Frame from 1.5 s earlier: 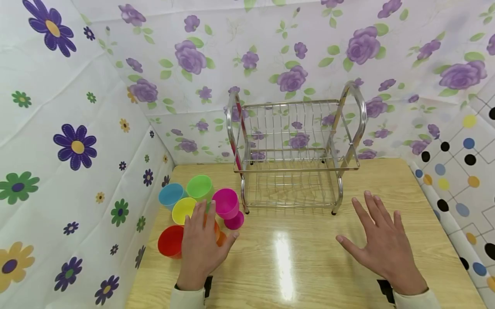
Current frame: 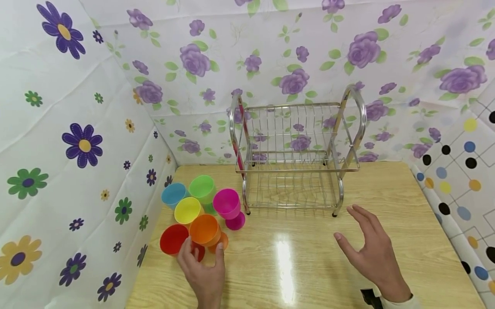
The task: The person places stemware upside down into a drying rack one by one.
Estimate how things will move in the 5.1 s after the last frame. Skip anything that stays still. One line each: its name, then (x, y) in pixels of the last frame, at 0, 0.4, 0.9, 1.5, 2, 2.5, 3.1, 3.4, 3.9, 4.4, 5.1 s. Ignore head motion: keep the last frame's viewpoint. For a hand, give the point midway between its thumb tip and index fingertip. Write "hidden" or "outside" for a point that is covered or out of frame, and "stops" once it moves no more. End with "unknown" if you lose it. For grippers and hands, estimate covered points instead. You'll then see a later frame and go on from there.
orange plastic goblet: (207, 233) (207, 233) (208, 235) (209, 234) (214, 234) (223, 230) (244, 228) (259, 229) (277, 234) (283, 238) (284, 222)
left hand: (204, 238) (206, 238) (207, 237) (206, 233) (210, 232) (219, 228) (239, 224) (255, 226) (276, 232) (285, 237) (270, 231)
right hand: (337, 219) (337, 208) (337, 196) (336, 191) (336, 191) (335, 191) (331, 197) (318, 206) (298, 224) (289, 232) (299, 220)

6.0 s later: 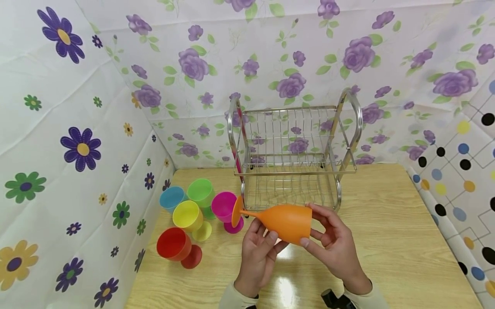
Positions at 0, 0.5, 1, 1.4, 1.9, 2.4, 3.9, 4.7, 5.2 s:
orange plastic goblet: (280, 221) (284, 214) (287, 188) (304, 156) (317, 134) (324, 136) stops
left hand: (271, 219) (273, 209) (278, 184) (296, 153) (310, 128) (320, 131) (303, 149) (234, 184) (183, 218)
right hand: (302, 220) (315, 210) (324, 198) (329, 194) (331, 191) stops

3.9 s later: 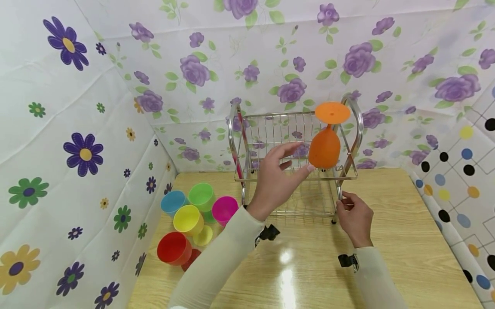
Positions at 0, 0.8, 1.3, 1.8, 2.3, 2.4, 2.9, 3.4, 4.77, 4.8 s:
red plastic goblet: (177, 251) (177, 251) (177, 251) (177, 251) (181, 253) (183, 251) (184, 250) (180, 253) (235, 233) (239, 233)
left hand: (303, 154) (233, 188) (183, 223) (152, 251) (166, 251) (170, 249) (176, 249) (171, 249) (233, 227) (235, 227)
right hand: (334, 195) (335, 195) (334, 195) (334, 195) (334, 195) (334, 195) (335, 195) (334, 195) (315, 210) (314, 212)

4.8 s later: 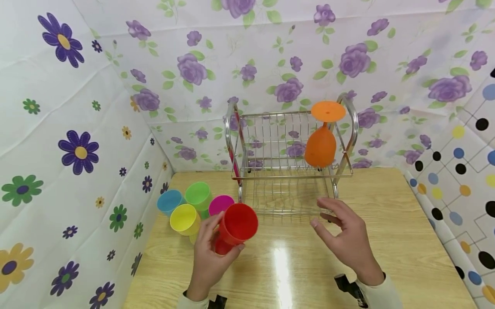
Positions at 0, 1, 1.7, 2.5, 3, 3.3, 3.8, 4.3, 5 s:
red plastic goblet: (236, 228) (278, 237) (281, 236) (278, 224) (271, 229) (273, 225) (274, 214) (273, 186) (279, 144)
left hand: (232, 226) (277, 236) (277, 236) (257, 232) (263, 226) (263, 222) (265, 210) (265, 184) (271, 140)
right hand: (310, 210) (285, 237) (288, 238) (299, 223) (295, 226) (296, 225) (306, 215) (314, 205) (326, 194)

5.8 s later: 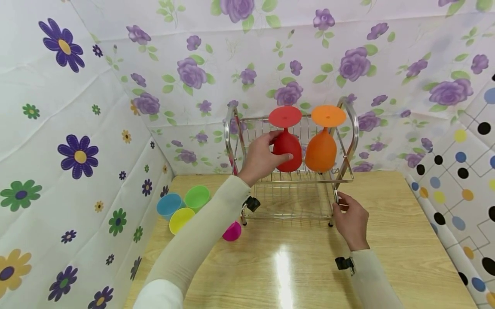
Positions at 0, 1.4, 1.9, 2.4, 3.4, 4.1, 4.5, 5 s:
yellow plastic goblet: (182, 221) (182, 221) (182, 221) (182, 221) (187, 228) (188, 227) (185, 227) (193, 226)
left hand: (284, 143) (271, 154) (240, 185) (197, 212) (180, 228) (183, 225) (180, 226) (189, 223)

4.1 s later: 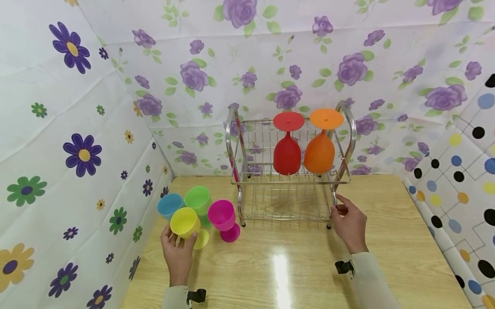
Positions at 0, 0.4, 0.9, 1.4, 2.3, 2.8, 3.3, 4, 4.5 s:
yellow plastic goblet: (188, 226) (186, 226) (194, 224) (231, 227) (271, 240) (273, 226) (271, 225) (266, 226) (248, 196)
left hand: (183, 225) (180, 225) (189, 222) (229, 226) (276, 241) (267, 234) (253, 234) (256, 225) (242, 198)
right hand: (329, 198) (329, 199) (331, 202) (315, 214) (279, 238) (291, 226) (292, 224) (288, 224) (300, 217)

